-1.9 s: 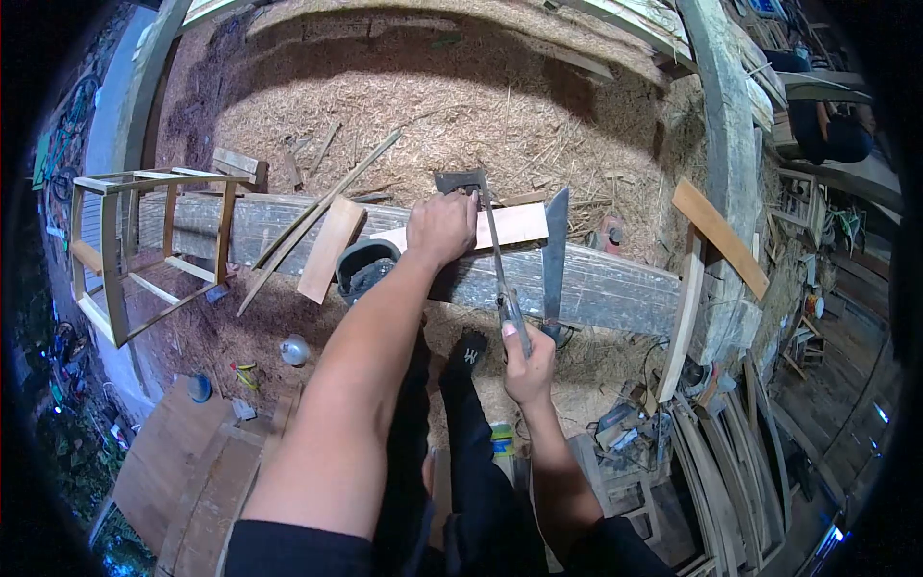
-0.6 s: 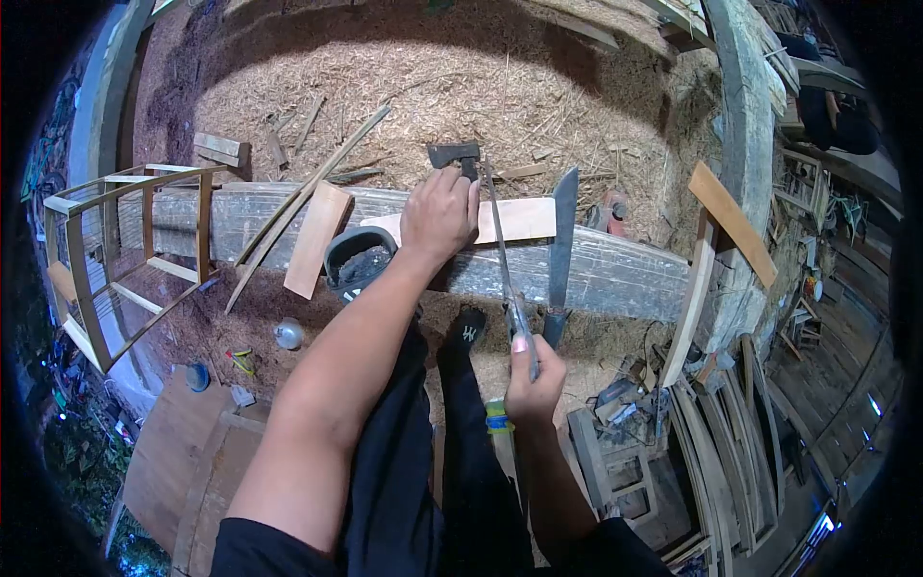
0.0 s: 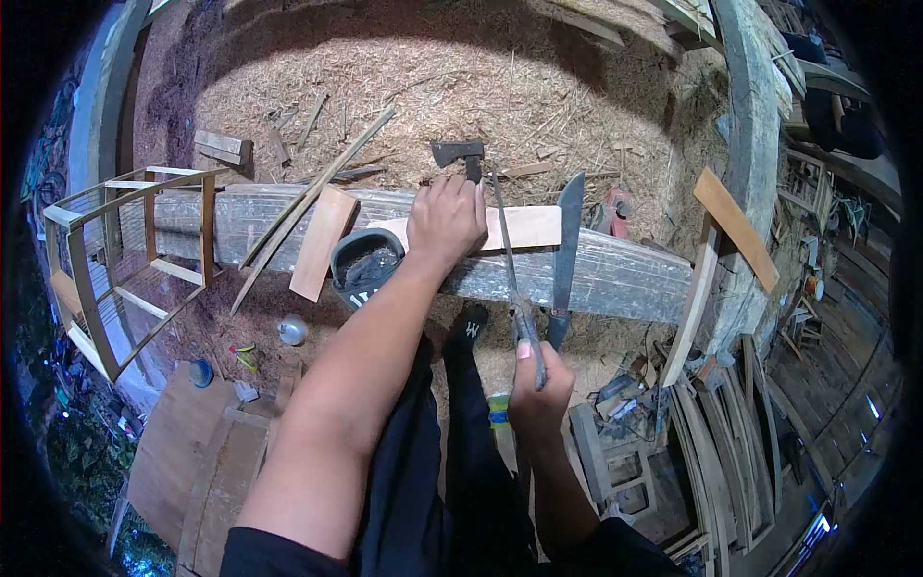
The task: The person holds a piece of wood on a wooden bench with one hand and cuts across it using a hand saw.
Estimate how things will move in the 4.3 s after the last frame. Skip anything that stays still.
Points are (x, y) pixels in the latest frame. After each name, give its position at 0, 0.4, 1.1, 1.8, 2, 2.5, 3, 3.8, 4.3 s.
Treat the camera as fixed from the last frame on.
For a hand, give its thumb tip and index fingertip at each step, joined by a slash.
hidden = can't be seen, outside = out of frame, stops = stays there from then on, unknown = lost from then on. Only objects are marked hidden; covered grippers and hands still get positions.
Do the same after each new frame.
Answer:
hand saw: (512, 284) (509, 266) (508, 262) (518, 250) (512, 266) (511, 281) (510, 272) (508, 263) (511, 271)
right hand: (524, 347)/(522, 373) (519, 334)/(518, 359) (522, 320)/(508, 347) (527, 327)/(512, 347) (528, 337)/(515, 360) (523, 355)/(513, 378) (528, 336)/(519, 368) (525, 326)/(510, 355) (526, 335)/(506, 360)

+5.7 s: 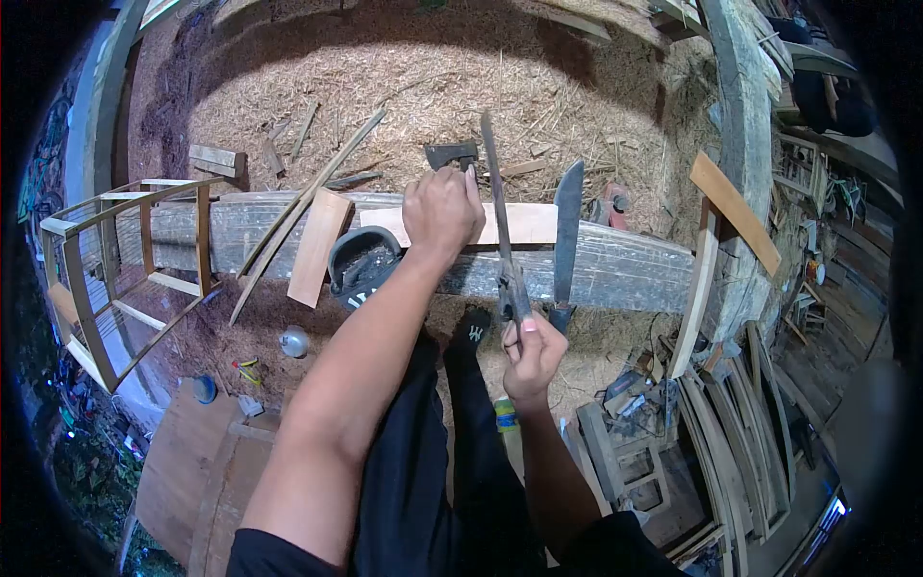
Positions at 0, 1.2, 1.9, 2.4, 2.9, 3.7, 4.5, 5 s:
hand saw: (503, 239) (501, 274) (500, 278) (496, 290) (500, 269) (496, 299) (499, 254) (498, 293)
right hand: (524, 314)/(509, 343) (510, 343)/(500, 356) (512, 342)/(499, 364) (506, 358)/(495, 378) (508, 337)/(497, 357) (504, 364)/(492, 382) (507, 322)/(496, 343) (506, 361)/(493, 379)

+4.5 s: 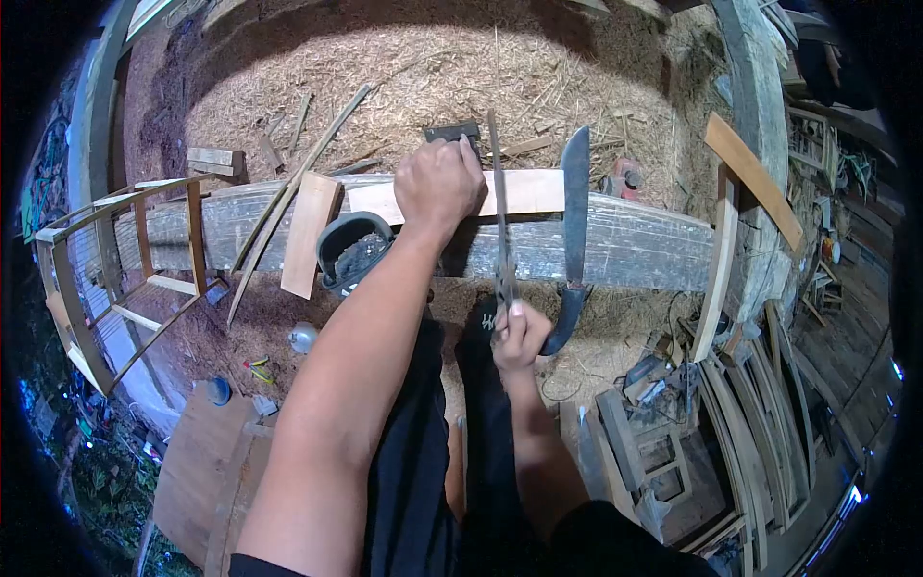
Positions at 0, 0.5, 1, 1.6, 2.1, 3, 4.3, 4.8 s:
hand saw: (502, 231) (504, 273) (502, 230) (502, 266) (505, 243) (502, 253) (511, 273) (512, 278)
left hand: (466, 144)/(456, 165) (464, 143)/(455, 165) (466, 144)/(456, 165) (462, 142)/(455, 161) (464, 140)/(455, 161) (465, 145)/(457, 165) (469, 217)/(467, 164) (473, 221)/(463, 175)
right hand: (514, 305)/(504, 329) (515, 348)/(502, 368) (516, 301)/(505, 329) (512, 341)/(503, 362) (518, 311)/(508, 339) (513, 326)/(505, 349) (531, 347)/(518, 380) (532, 369)/(547, 330)

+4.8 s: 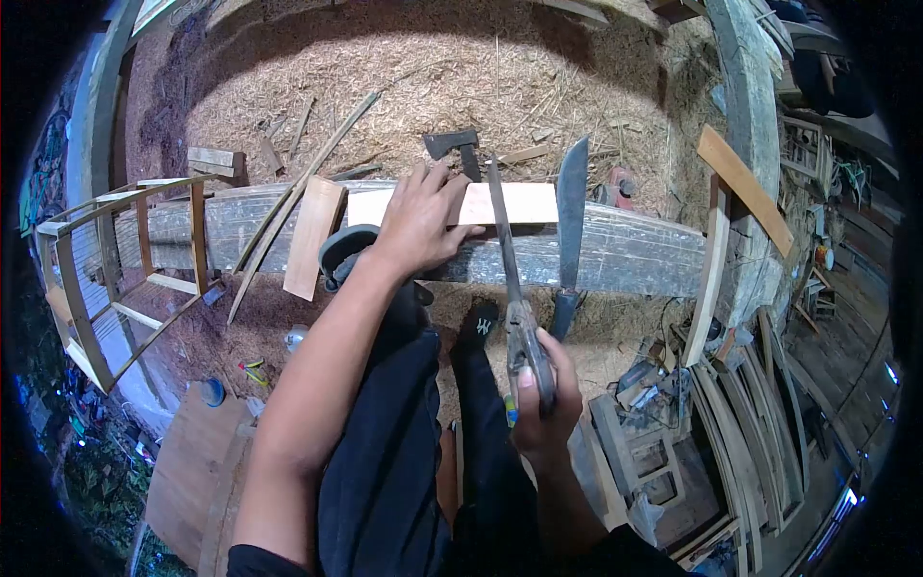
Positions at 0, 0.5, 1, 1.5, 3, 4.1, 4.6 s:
hand saw: (512, 283) (507, 274) (536, 276) (546, 274) (507, 266) (499, 270) (502, 247)
left hand: (474, 227)/(465, 183) (469, 222)/(463, 178) (472, 226)/(463, 180) (474, 226)/(472, 192) (465, 162)/(452, 177) (456, 151)/(443, 171) (460, 154)/(452, 173)
right hand: (530, 369)/(545, 332) (520, 351)/(533, 314) (552, 355)/(569, 318) (556, 370)/(576, 331) (514, 348)/(529, 306) (517, 345)/(518, 318) (521, 310)/(522, 280)

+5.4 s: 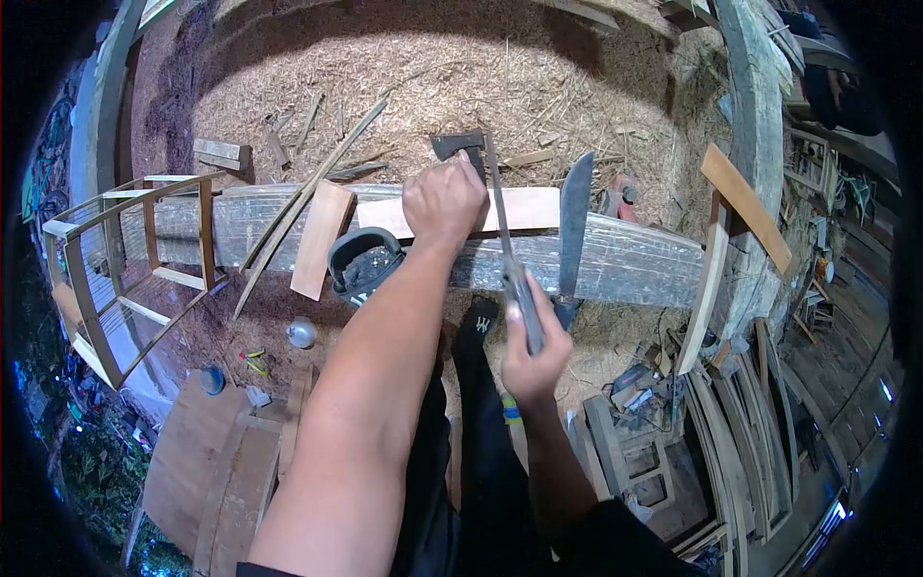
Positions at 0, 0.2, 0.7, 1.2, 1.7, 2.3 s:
hand saw: (506, 245) (510, 293) (507, 239) (509, 291) (503, 248) (507, 290)
right hand: (519, 312)/(531, 277) (517, 364)/(531, 323) (532, 302)/(529, 281) (519, 367)/(508, 392) (514, 325)/(507, 360) (523, 365)/(507, 389)

